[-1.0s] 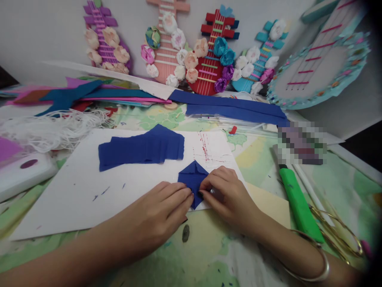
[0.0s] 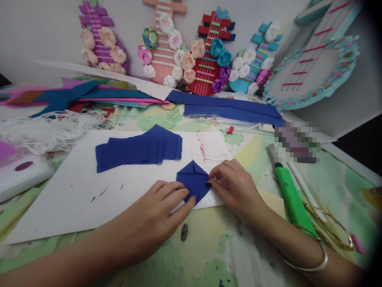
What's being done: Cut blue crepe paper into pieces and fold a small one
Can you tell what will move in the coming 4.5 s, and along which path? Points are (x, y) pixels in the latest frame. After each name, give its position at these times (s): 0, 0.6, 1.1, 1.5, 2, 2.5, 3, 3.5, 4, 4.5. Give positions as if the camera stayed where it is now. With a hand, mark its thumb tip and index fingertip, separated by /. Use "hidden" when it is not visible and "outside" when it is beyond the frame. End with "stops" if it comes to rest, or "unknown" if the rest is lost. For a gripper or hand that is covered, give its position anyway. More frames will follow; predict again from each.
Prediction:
left hand: (179, 211)/(197, 201) (182, 210)/(192, 197) (182, 209)/(194, 199) (183, 210)/(194, 199) (182, 210)/(193, 199) (181, 211)/(193, 198) (186, 224)/(197, 204) (186, 227)/(197, 205) (185, 224)/(195, 197) (185, 217)/(195, 198)
right hand: (211, 180)/(210, 181) (205, 206)/(195, 200) (206, 205)/(194, 199) (204, 207)/(194, 203) (204, 207)/(194, 203) (207, 203)/(193, 190) (206, 203)/(193, 189) (208, 195)/(193, 190) (207, 191)/(194, 184) (204, 190)/(194, 184)

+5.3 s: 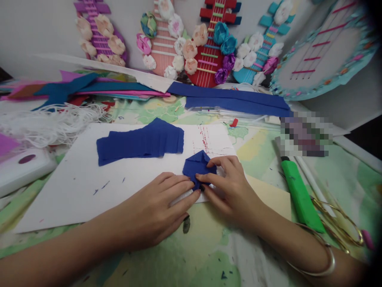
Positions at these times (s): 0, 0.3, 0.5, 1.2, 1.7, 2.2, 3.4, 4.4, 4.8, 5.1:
left hand: (185, 210)/(202, 195) (187, 214)/(202, 197) stops
right hand: (207, 184)/(197, 178) (208, 183)/(197, 178) (216, 180)/(199, 177) (217, 191)/(200, 186) (210, 196)/(198, 186) (209, 195)/(199, 187) (216, 186)/(202, 181) (217, 185)/(208, 182) (213, 188)/(206, 180) (211, 191)/(204, 180)

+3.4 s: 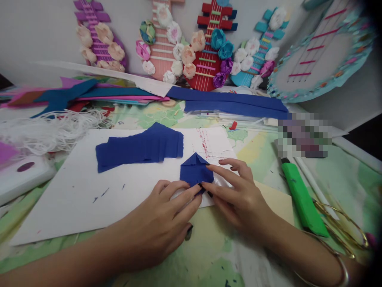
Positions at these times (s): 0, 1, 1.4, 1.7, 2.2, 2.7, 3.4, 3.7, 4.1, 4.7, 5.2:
left hand: (190, 222)/(204, 198) (190, 222)/(205, 197) (190, 221)/(206, 196) (190, 222)/(205, 199) (187, 220)/(206, 197) (188, 222)/(202, 194) (181, 214)/(197, 195) (181, 214)/(198, 196) (181, 212)/(199, 193) (179, 211)/(197, 192) (180, 211)/(193, 188)
right hand: (217, 191)/(203, 186) (219, 190)/(209, 186) (215, 193)/(207, 185) (212, 196)/(205, 185) (214, 186)/(213, 180) (214, 212)/(202, 199) (212, 212)/(197, 198) (210, 212)/(196, 200) (209, 214)/(194, 199) (206, 216)/(191, 197) (206, 215)/(190, 199)

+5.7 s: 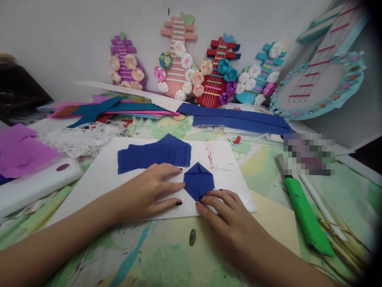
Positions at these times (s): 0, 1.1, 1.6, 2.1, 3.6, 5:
small folded blue crepe paper piece: (199, 182) (196, 187) (199, 186) (198, 186) (201, 192) (199, 189)
left hand: (175, 201)/(187, 190) (191, 211)/(202, 204) (191, 212)/(203, 202) (192, 215)/(204, 203) (187, 201)/(194, 202) (186, 196)/(186, 201)

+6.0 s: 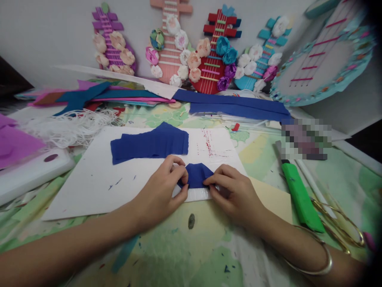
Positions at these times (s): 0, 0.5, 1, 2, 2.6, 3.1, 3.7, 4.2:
small folded blue crepe paper piece: (197, 176) (196, 176) (197, 174) (198, 176) (197, 176) (197, 178) (194, 185) (204, 179)
left hand: (185, 183)/(186, 185) (186, 194)/(193, 194) (186, 199)/(198, 189) (183, 197)/(188, 192) (184, 196)/(184, 197) (195, 208)/(200, 192) (188, 205)/(202, 187) (199, 211)/(197, 192)
right hand: (214, 186)/(203, 185) (213, 188)/(202, 186) (212, 196)/(200, 185) (218, 196)/(212, 195) (227, 196)/(214, 196) (219, 203)/(210, 203) (218, 190)/(200, 180) (213, 186)/(210, 193)

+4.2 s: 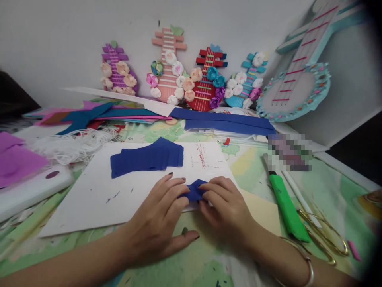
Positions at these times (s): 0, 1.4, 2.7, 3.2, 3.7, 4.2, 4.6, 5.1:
left hand: (191, 223)/(189, 205) (178, 206)/(185, 206) (176, 206)/(182, 207) (176, 202)/(176, 209) (177, 202)/(177, 207) (176, 205)/(177, 208) (176, 204)/(183, 201) (181, 218)/(189, 214)

